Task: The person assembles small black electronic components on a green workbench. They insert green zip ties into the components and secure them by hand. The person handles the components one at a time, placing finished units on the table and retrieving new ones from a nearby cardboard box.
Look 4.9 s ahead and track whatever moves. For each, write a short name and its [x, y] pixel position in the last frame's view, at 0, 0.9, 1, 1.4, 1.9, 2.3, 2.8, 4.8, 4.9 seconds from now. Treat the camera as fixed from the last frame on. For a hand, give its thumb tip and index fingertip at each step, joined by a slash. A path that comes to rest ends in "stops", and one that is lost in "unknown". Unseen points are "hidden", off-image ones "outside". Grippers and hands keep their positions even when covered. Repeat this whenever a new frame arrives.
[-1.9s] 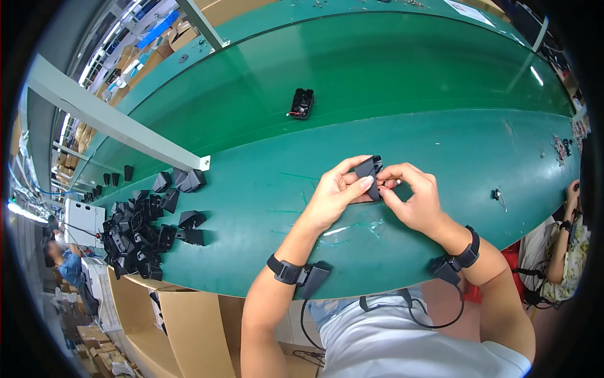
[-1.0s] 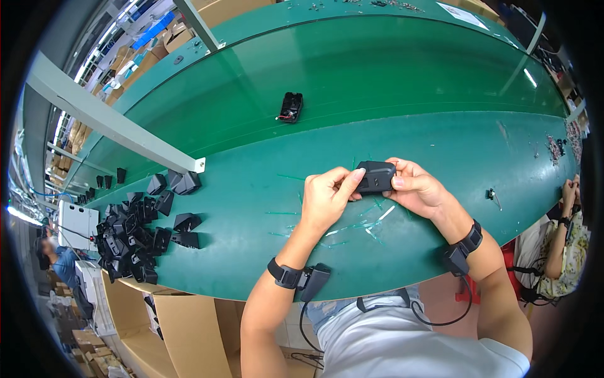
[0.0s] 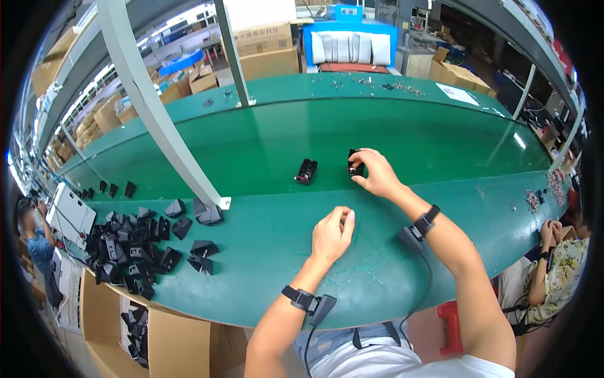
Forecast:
black plastic housing: [200, 265] [200, 265] [200, 265] [200, 265] [198, 258] [276, 253] [364, 251] [361, 241] [362, 242]
small wired circuit board: [472, 245] [472, 245] [472, 245] [466, 251] [413, 228] [417, 225] [384, 243] [375, 243] [374, 246]
left hand: [351, 214]/[348, 213] [359, 227]/[357, 227] [359, 227]/[357, 227] [329, 248]/[326, 238] [216, 276]/[204, 259] [288, 266]/[267, 230] [367, 265]/[365, 227] [345, 229]/[361, 230] [347, 229]/[362, 230]
right hand: [356, 178]/[353, 160] [456, 229]/[461, 212] [466, 248]/[474, 231] [461, 255]/[463, 245] [408, 234]/[404, 223] [418, 226]/[412, 219] [370, 249]/[368, 236] [377, 245]/[378, 239] [377, 249]/[378, 243]

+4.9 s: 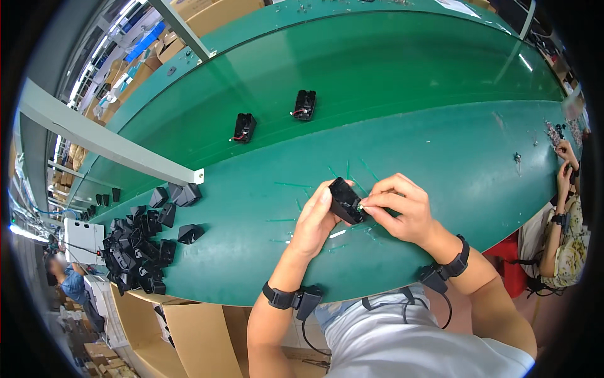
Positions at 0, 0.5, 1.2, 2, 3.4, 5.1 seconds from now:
black plastic housing: [346, 200] [352, 202] [351, 200] [353, 201] [352, 208] [364, 209]
left hand: [324, 186]/[347, 180] [330, 191]/[352, 181] [331, 196]/[350, 176] [336, 200]/[351, 176] [349, 196]/[346, 214] [356, 215]/[331, 222]
right hand: [367, 207]/[367, 200] [366, 211]/[367, 204] [368, 209]/[367, 200] [366, 210]/[364, 199] [372, 210]/[377, 219] [388, 194]/[354, 202]

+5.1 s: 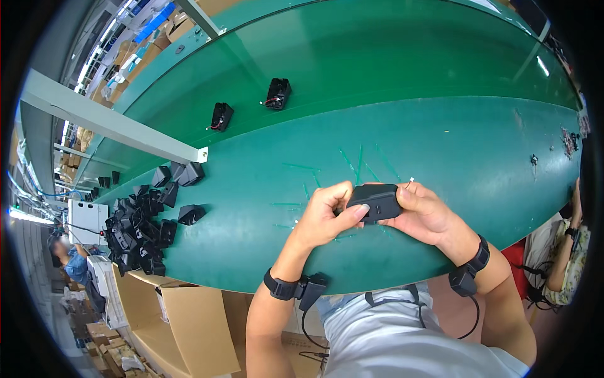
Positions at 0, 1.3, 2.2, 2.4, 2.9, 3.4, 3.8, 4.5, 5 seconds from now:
black plastic housing: [375, 202] [270, 139] stops
bunch of green ties: [349, 175] [349, 175] [327, 202] [335, 203] [340, 204] [335, 205] [334, 203] [334, 203] [345, 197]
left hand: [365, 206]/[338, 212] [330, 175]/[305, 147] [333, 232]/[325, 172] [312, 251]/[288, 183] [338, 223]/[331, 178] [337, 220]/[329, 173] [328, 235]/[310, 182] [351, 257]/[303, 219] [356, 236]/[329, 195]
right hand: [401, 187]/[364, 192] [342, 129]/[340, 97] [347, 229]/[329, 171] [384, 235]/[373, 163] [343, 229]/[339, 178] [347, 235]/[340, 192] [373, 245]/[374, 181] [376, 265]/[394, 206] [363, 249]/[359, 197]

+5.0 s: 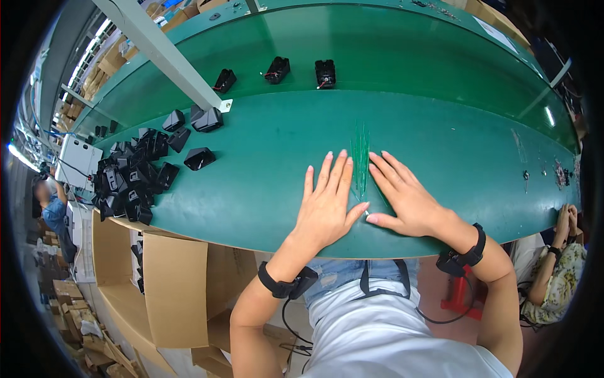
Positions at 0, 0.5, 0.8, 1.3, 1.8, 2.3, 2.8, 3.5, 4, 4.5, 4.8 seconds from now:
bunch of green ties: [360, 165] [361, 178] [363, 178] [369, 170] [383, 161] [354, 188] [306, 192] [313, 194] [308, 202] [324, 203] [318, 208]
left hand: [365, 205]/[346, 161] [337, 201]/[326, 179] [339, 203]/[330, 181] [341, 203]/[331, 180] [337, 177]/[345, 166] [318, 163]/[349, 150] [294, 172]/[300, 182] [312, 175]/[322, 190] [310, 186]/[322, 197] [329, 186]/[346, 185] [310, 188]/[328, 181]
right hand: [371, 217]/[374, 167] [367, 168]/[353, 167] [372, 168]/[369, 165] [389, 169]/[380, 162] [385, 170]/[381, 158] [371, 169]/[364, 145] [383, 180]/[385, 168] [363, 221]/[370, 199] [366, 215]/[343, 200] [372, 244]/[383, 185] [357, 241]/[366, 192]

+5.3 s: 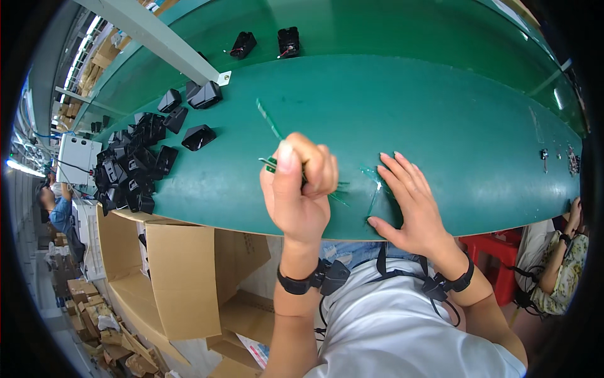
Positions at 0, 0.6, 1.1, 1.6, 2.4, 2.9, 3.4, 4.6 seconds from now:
bunch of green ties: [297, 174] [331, 145] [343, 163] [329, 166] [327, 176] [322, 197] [318, 206] [323, 190]
left hand: [274, 152]/[308, 180] [358, 115]/[345, 147] [372, 142]/[357, 162] [359, 144]/[339, 136] [350, 157]/[333, 187] [345, 179]/[335, 188] [307, 203]/[315, 194] [323, 195]/[313, 189]
right hand: [375, 221]/[382, 169] [379, 218]/[383, 169] [379, 218]/[381, 174] [380, 218]/[382, 177] [380, 218]/[380, 183] [381, 218]/[381, 188] [380, 204]/[378, 171] [414, 184]/[421, 180]

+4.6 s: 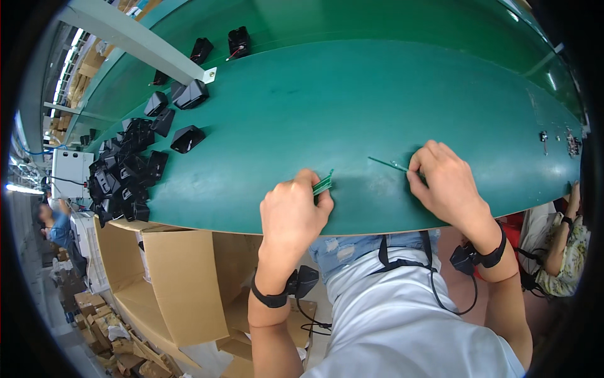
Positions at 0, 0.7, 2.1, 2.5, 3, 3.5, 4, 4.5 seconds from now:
small wired circuit board: [543, 136] [543, 136] [543, 136] [543, 136] [543, 136] [543, 138] [432, 86] [420, 93]
bunch of green ties: [321, 185] [306, 201] [316, 176] [356, 139] [227, 144] [320, 140] hidden hidden
left hand: [320, 190]/[310, 184] [315, 194]/[304, 189] [336, 168]/[335, 170] [372, 136]/[367, 140] [254, 120]/[262, 141] [320, 143]/[322, 137] [308, 136]/[315, 113] [200, 138]/[178, 131]
right hand: [415, 173]/[422, 169] [415, 178]/[424, 172] [413, 158]/[415, 155] [376, 154]/[375, 145] [411, 176]/[407, 160] [536, 137]/[541, 128] [431, 79]/[418, 81] [410, 82]/[393, 88]

